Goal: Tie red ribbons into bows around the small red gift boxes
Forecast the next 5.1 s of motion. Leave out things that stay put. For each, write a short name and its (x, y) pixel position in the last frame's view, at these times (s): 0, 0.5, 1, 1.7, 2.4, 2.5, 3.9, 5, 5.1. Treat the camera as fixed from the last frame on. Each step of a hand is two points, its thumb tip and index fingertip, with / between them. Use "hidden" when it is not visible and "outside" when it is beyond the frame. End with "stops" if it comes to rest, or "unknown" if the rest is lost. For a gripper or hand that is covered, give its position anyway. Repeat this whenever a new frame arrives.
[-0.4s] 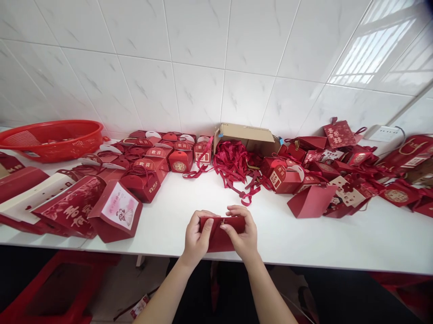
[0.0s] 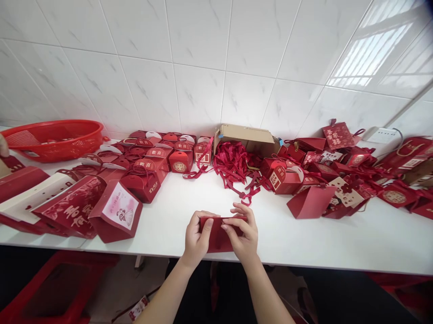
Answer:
plain red gift box: (219, 236) (221, 234) (223, 241) (228, 248) (228, 248) (228, 248) (234, 256) (330, 201) (330, 201)
red gift box with pink picture: (116, 212) (116, 212) (116, 212) (116, 212) (116, 212) (116, 212) (116, 212) (118, 209) (125, 215)
short red ribbon strap: (226, 224) (226, 227) (198, 240) (208, 262) (213, 271) (213, 272) (221, 241) hidden hidden
left hand: (211, 219)/(213, 218) (221, 232)/(209, 215) (185, 232)/(184, 224) (213, 250)/(220, 247) (218, 267)/(226, 260) (218, 267)/(225, 261) (217, 243)/(216, 220) (124, 214)/(101, 215) (125, 219)/(116, 222)
right hand: (227, 223)/(224, 223) (228, 223)/(235, 223) (228, 246)/(237, 243) (228, 258)/(237, 254) (230, 262)/(242, 258) (229, 265)/(242, 262) (252, 262)/(252, 238) (280, 210)/(285, 199) (258, 216)/(255, 203)

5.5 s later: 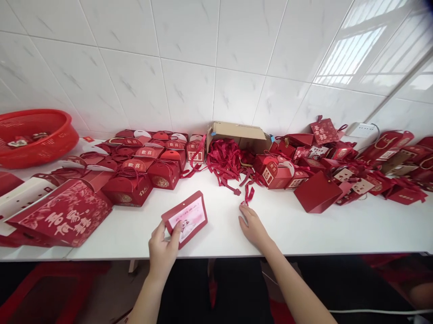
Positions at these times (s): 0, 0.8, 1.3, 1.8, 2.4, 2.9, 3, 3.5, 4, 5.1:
red gift box with pink picture: (186, 221) (206, 212) (207, 215) (207, 215) (207, 215) (207, 215) (207, 215) (219, 228) (222, 231) (224, 237)
short red ribbon strap: (248, 194) (237, 188) (233, 223) (219, 243) (216, 268) (217, 288) (221, 275) (223, 270) (213, 245) (201, 234)
left hand: (180, 224)/(175, 218) (201, 214)/(187, 201) (233, 241)/(231, 233) (225, 250)/(231, 251) (226, 265)/(225, 270) (220, 253)/(218, 260) (203, 236)/(195, 228) (217, 219)/(217, 215) (220, 223)/(225, 221) (213, 237)/(211, 221)
right hand: (241, 217)/(237, 208) (243, 191)/(242, 186) (250, 230)/(243, 225) (236, 248)/(235, 247) (229, 270)/(228, 272) (227, 268)/(226, 272) (229, 267)/(228, 269) (232, 242)/(231, 245) (230, 227)/(227, 227) (228, 230)/(235, 226)

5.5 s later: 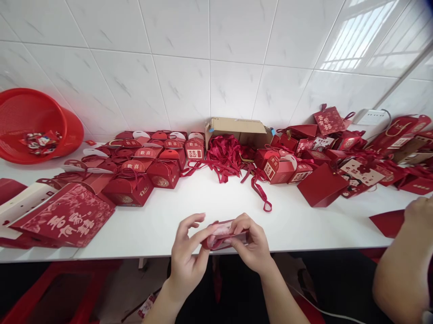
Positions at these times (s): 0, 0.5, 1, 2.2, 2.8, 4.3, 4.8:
red gift box with pink picture: (225, 236) (221, 244) (221, 246) (223, 251) (280, 218) (327, 205) (327, 205)
short red ribbon strap: (212, 242) (206, 253) (209, 263) (215, 255) (285, 205) (335, 192) (335, 192)
short red ribbon strap: hidden hidden hidden hidden hidden (243, 213) (228, 263)
left hand: (206, 237)/(216, 227) (207, 244)/(215, 231) (210, 254)/(215, 237) (207, 258)/(198, 222) (201, 240)/(195, 222) (204, 227)/(206, 223) (217, 236)/(224, 231)
right hand: (228, 238)/(236, 236) (225, 247)/(233, 246) (226, 247)/(234, 245) (227, 244)/(235, 243) (284, 222)/(294, 209) (243, 200)/(244, 196) (223, 241)/(226, 235)

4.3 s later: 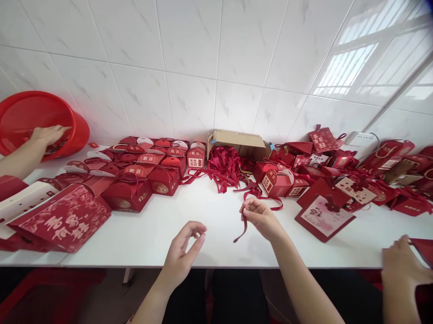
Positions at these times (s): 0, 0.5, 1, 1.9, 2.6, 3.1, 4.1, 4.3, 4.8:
red floral gift box with gold characters: (66, 219) (66, 219) (66, 219) (122, 238) (193, 233) (199, 239) (204, 245) (205, 244) (210, 250)
short red ribbon strap: (243, 225) (227, 275) (210, 268) (218, 283) (223, 282) (214, 251) (200, 236) (202, 239) (182, 255)
left hand: (204, 237)/(206, 232) (216, 246)/(224, 242) (203, 253)/(209, 254) (113, 242)/(88, 228) (183, 226)/(178, 211) (189, 231)/(192, 228) (198, 243)/(196, 233) (203, 244)/(186, 227) (172, 259)/(178, 256)
right hand: (243, 211)/(244, 208) (222, 251)/(225, 245) (207, 257)/(212, 250) (224, 272)/(225, 267) (220, 269)/(219, 262) (214, 256)/(213, 254) (205, 234)/(216, 209) (207, 235)/(217, 222) (215, 245)/(224, 239)

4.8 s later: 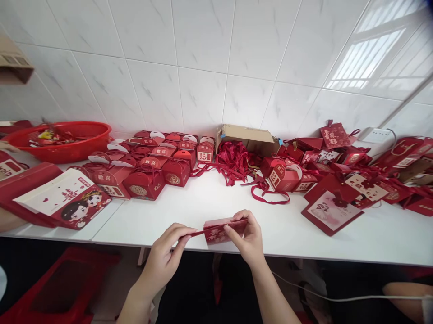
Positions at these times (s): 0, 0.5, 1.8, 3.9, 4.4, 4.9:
red floral gift box with gold characters: (222, 231) (228, 231) (227, 234) (326, 200) stops
white and red gift box with cartoon couple: (66, 199) (66, 199) (66, 199) hidden hidden (163, 233)
plain red gift box: (24, 184) (24, 184) (24, 184) hidden hidden (169, 206)
short red ribbon strap: (198, 233) (212, 248) (216, 246) (336, 187) (339, 185) (339, 185)
left hand: (188, 236)/(194, 234) (209, 227)/(216, 227) (215, 245)/(220, 238) unknown
right hand: (226, 226)/(235, 223) (224, 243)/(233, 239) (224, 242)/(233, 239) (320, 201)/(344, 204) (272, 195)/(273, 186) (265, 193)/(262, 194)

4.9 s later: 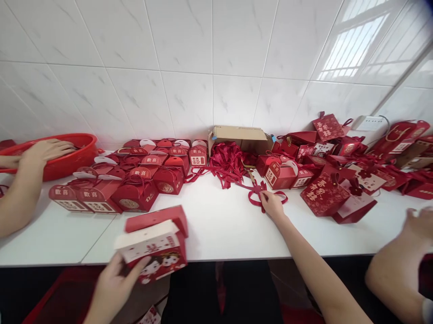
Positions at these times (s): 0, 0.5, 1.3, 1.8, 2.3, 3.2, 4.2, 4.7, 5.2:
white and red gift box with cartoon couple: (154, 251) (202, 210) (202, 210) (202, 210) (202, 210) (202, 210) (208, 211) (221, 228) (222, 228)
plain red gift box: (159, 221) (198, 183) stops
short red ribbon strap: (260, 191) (263, 194) (242, 252) (235, 298) (225, 303) (226, 293) (229, 271) (226, 224) (226, 223)
left hand: (159, 252)/(151, 246) (188, 213)/(172, 202) (205, 254)/(210, 246) (226, 291)/(242, 287) (225, 293)/(228, 294) (224, 277)/(226, 278) (203, 203)/(200, 192) (215, 216)/(219, 217) (216, 216)/(216, 219)
right hand: (262, 193)/(259, 194) (261, 193)/(262, 190) (252, 256)/(252, 256) (233, 297)/(235, 301) (226, 301)/(224, 302) (225, 293)/(227, 282) (227, 272)/(230, 267) (226, 223)/(225, 223) (226, 219)/(224, 218)

